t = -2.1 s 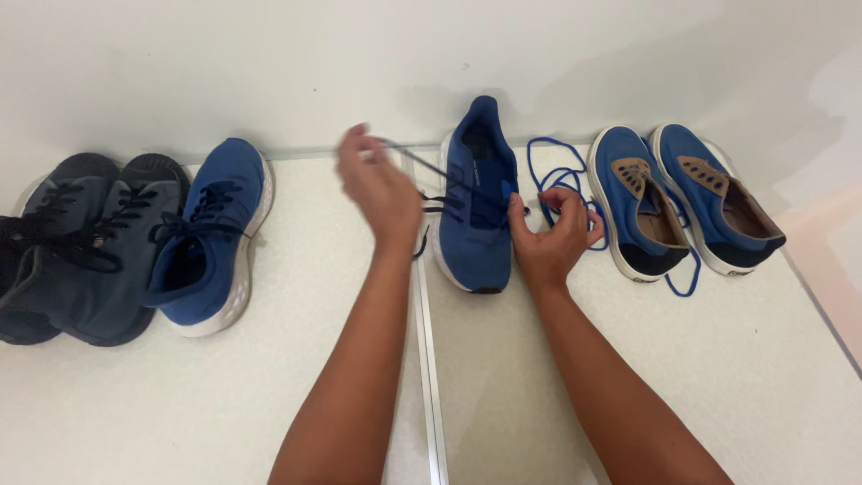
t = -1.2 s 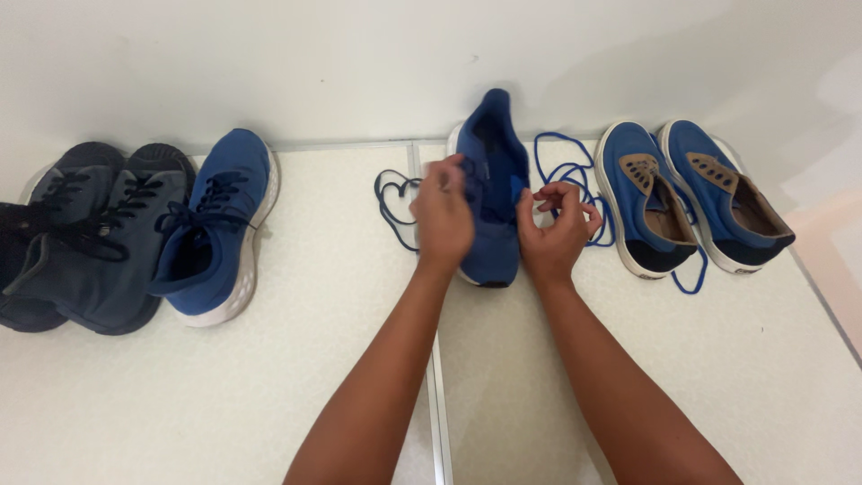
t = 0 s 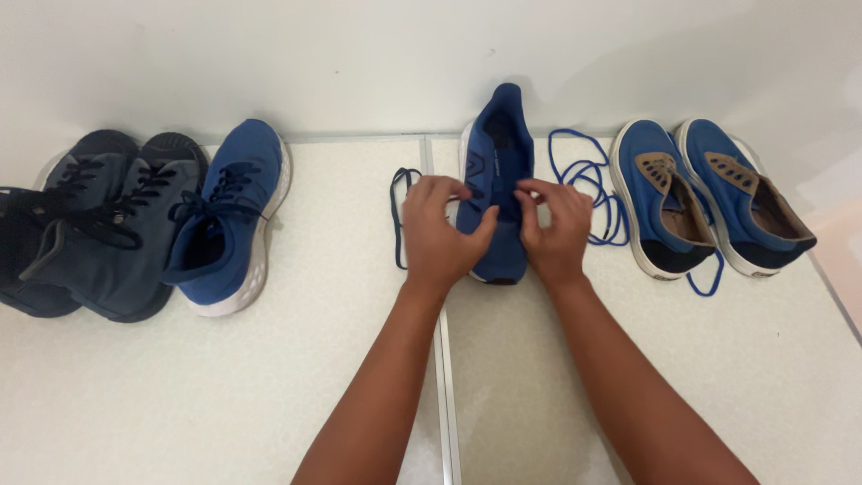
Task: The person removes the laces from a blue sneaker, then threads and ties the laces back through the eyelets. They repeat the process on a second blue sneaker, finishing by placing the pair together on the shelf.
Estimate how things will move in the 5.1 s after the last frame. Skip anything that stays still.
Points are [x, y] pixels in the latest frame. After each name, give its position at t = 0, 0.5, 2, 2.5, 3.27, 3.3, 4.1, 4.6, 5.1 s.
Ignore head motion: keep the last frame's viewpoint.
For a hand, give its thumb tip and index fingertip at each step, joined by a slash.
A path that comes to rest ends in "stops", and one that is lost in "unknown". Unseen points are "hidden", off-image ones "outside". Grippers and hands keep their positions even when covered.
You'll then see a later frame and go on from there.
dark navy shoelace: [401, 213] [403, 210] [470, 202] [467, 212] [492, 205] [492, 205] [487, 213] [481, 212] [394, 221]
left hand: [492, 205]/[465, 193] [485, 206]/[464, 204] [477, 199]/[444, 168] [485, 208]/[441, 158] [478, 200]/[441, 164] [478, 200]/[443, 165] [467, 193]/[464, 185] [455, 193]/[451, 189] [476, 205]/[469, 187]
right hand: [519, 193]/[522, 185] [495, 192]/[497, 193] [545, 171]/[549, 158] [553, 165]/[542, 173] [606, 167]/[605, 159] [597, 170]/[602, 157] [554, 184]/[567, 172] [502, 195]/[515, 187] [502, 201]/[554, 173]

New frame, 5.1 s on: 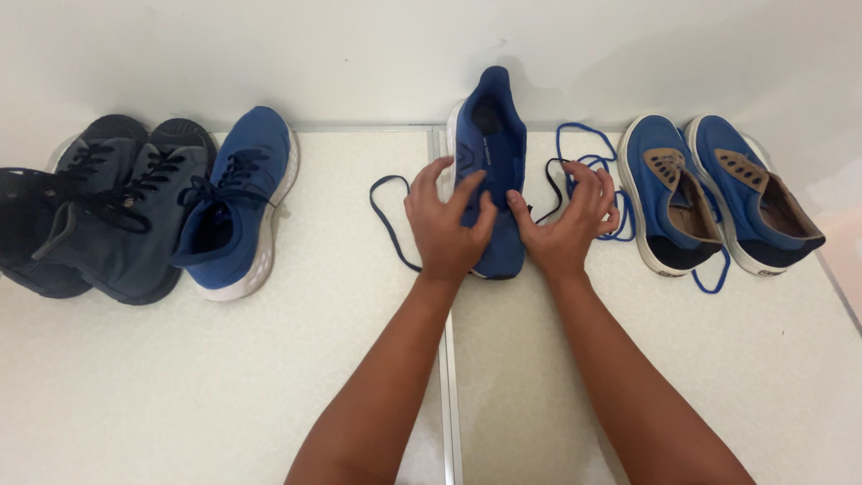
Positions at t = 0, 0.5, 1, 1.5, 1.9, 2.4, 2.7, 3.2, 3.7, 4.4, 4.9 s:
dark navy shoelace: [399, 216] [399, 216] [400, 207] [399, 207] [400, 207] [446, 169] [401, 204] [401, 205] [437, 203] [405, 211] [436, 212]
left hand: [485, 197]/[478, 179] [509, 208]/[500, 200] [472, 181]/[472, 189] [505, 206]/[499, 194] [508, 195]/[502, 192] [411, 127]/[419, 124] [514, 189]/[508, 178] [492, 178]/[492, 175] [410, 128]/[418, 131] [478, 159]/[477, 175] [448, 167]/[428, 186]
right hand: [510, 194]/[564, 167] [521, 191]/[564, 174] [527, 192]/[568, 178] [523, 194]/[563, 178] [527, 194]/[562, 180] [522, 196]/[564, 176] [521, 197]/[564, 178] [522, 196]/[565, 177] [521, 195]/[560, 174] [530, 195]/[530, 190] [540, 191]/[538, 186]

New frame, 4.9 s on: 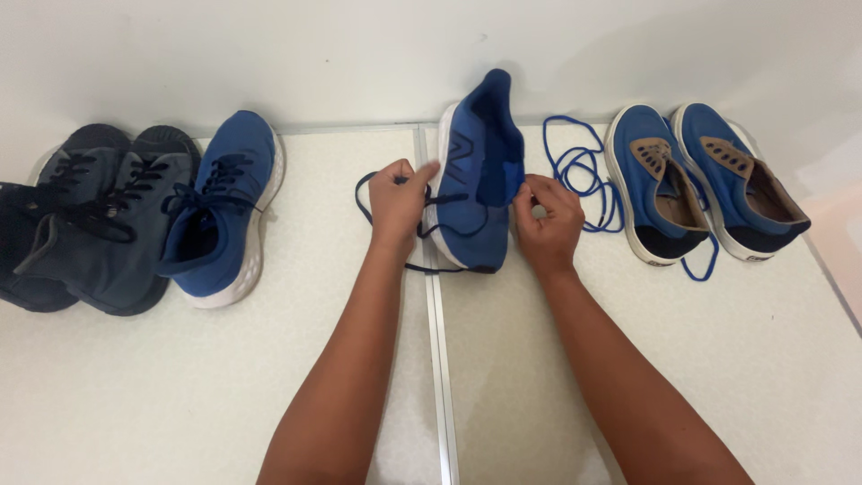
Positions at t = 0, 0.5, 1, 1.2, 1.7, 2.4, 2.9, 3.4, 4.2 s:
dark navy shoelace: [423, 213] [422, 238] [423, 245] [424, 242] [417, 220] [428, 217] [417, 220] [413, 211] [413, 222]
left hand: [433, 168]/[414, 187] [456, 211]/[437, 205] [459, 212]/[450, 204] [451, 213]/[444, 208] [396, 181]/[405, 181] [464, 207]/[454, 195] [401, 183]/[411, 175] [448, 210]/[435, 206] [412, 189]/[404, 184]
right hand: [525, 188]/[522, 183] [517, 186]/[523, 180] [476, 186]/[496, 172] [462, 191]/[495, 156] [475, 193]/[488, 169] [478, 194]/[490, 170] [498, 186]/[491, 162] [470, 188]/[488, 170] [471, 207]/[482, 166]

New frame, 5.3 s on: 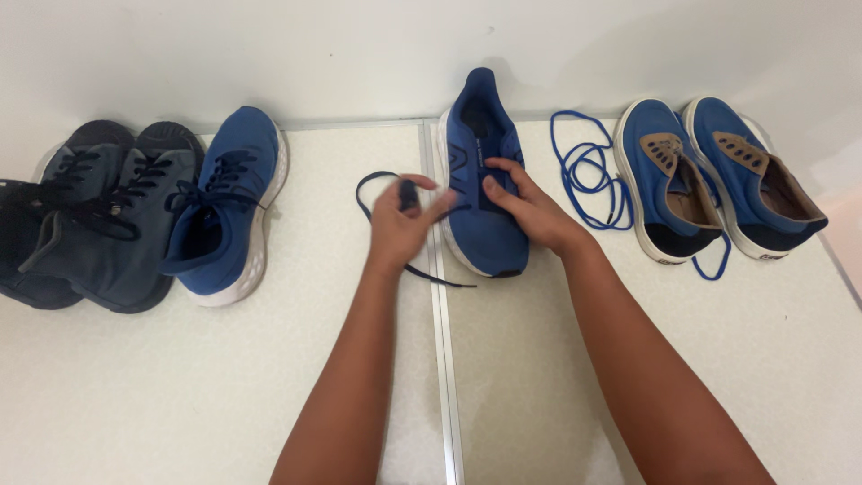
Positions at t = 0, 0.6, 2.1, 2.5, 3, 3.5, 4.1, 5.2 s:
blue running sneaker: [482, 175] [481, 174] [500, 164] [532, 174] [574, 172] [583, 178] stops
dark navy shoelace: [407, 206] [412, 214] [397, 227] [397, 227] [397, 227] [429, 246] [484, 176] [531, 201]
left hand: [448, 201]/[432, 199] [369, 177]/[380, 179] [508, 219]/[478, 188] [527, 187]/[500, 171] [578, 191]/[543, 177] [364, 172]/[334, 166] [480, 170]/[470, 166] [507, 153]/[506, 160]
right hand: [485, 181]/[486, 163] [470, 205]/[486, 163] [545, 162]/[531, 156] [571, 160]/[555, 161] [620, 146]/[587, 144] [427, 279]/[403, 196] [506, 184]/[511, 188] [522, 186]/[529, 185]

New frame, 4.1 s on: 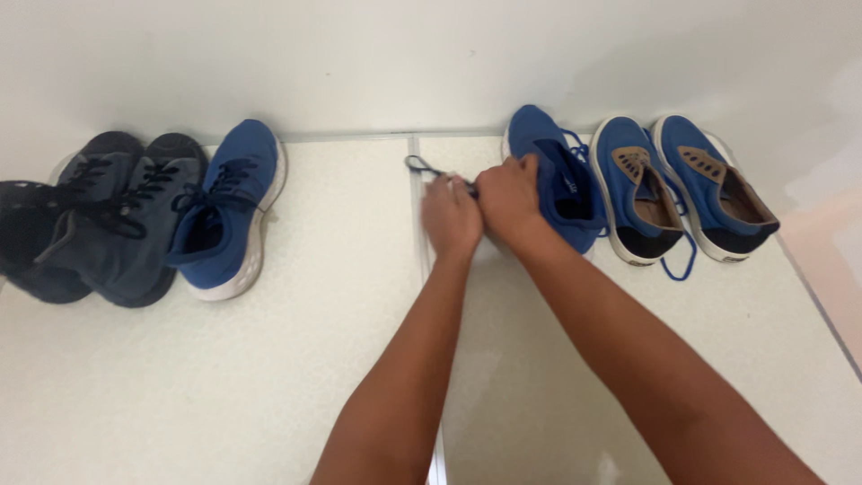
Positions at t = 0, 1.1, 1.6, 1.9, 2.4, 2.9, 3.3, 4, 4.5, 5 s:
dark navy shoelace: [455, 182] [493, 201] [450, 241] stops
blue running sneaker: [229, 209] [229, 209] [229, 209] [229, 209] [214, 205] [243, 202] [407, 201] [444, 188] stops
dark navy shoelace: [218, 194] [218, 194] [218, 194] [218, 194] [294, 197] [367, 200] [422, 203] [440, 174] [434, 174] [448, 174]
left hand: [457, 180]/[449, 176] [481, 163]/[481, 171] [391, 159]/[373, 160] [292, 159]/[274, 148] [244, 206]/[214, 203] [273, 218]/[225, 191] [389, 198]/[412, 151] [404, 180]/[401, 170] [436, 192]/[411, 184] [436, 191]/[409, 187]
right hand: [482, 193]/[487, 196] [497, 195]/[504, 194] [408, 193]/[412, 186] [309, 215]/[320, 188] [262, 249]/[267, 232] [345, 215]/[333, 208] [443, 125]/[456, 128] [485, 154]/[470, 159] [428, 168]/[446, 145] [502, 141]/[499, 145]

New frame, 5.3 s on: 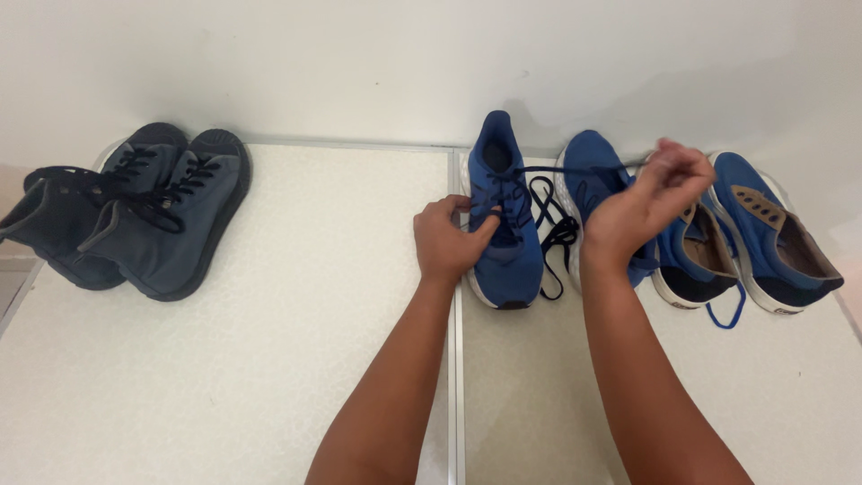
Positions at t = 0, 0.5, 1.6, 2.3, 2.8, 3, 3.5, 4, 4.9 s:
dark navy shoelace: [520, 186] [495, 199] [485, 194] [500, 187] [494, 189] [494, 191] stops
left hand: [498, 213]/[469, 204] [504, 217]/[463, 174] [453, 187]/[464, 206] [495, 182]/[490, 173] [485, 189]/[479, 183] [482, 188]/[481, 186] [462, 189]/[463, 187] [488, 190]/[492, 175] [491, 187]/[474, 163]
right hand: [671, 150]/[673, 145] [498, 180]/[510, 172] [501, 174]/[503, 168] [502, 191]/[503, 184] [496, 196]/[500, 189] [495, 196]/[500, 189] [501, 191]/[506, 185] [504, 177]/[514, 187] [493, 175]/[513, 195]

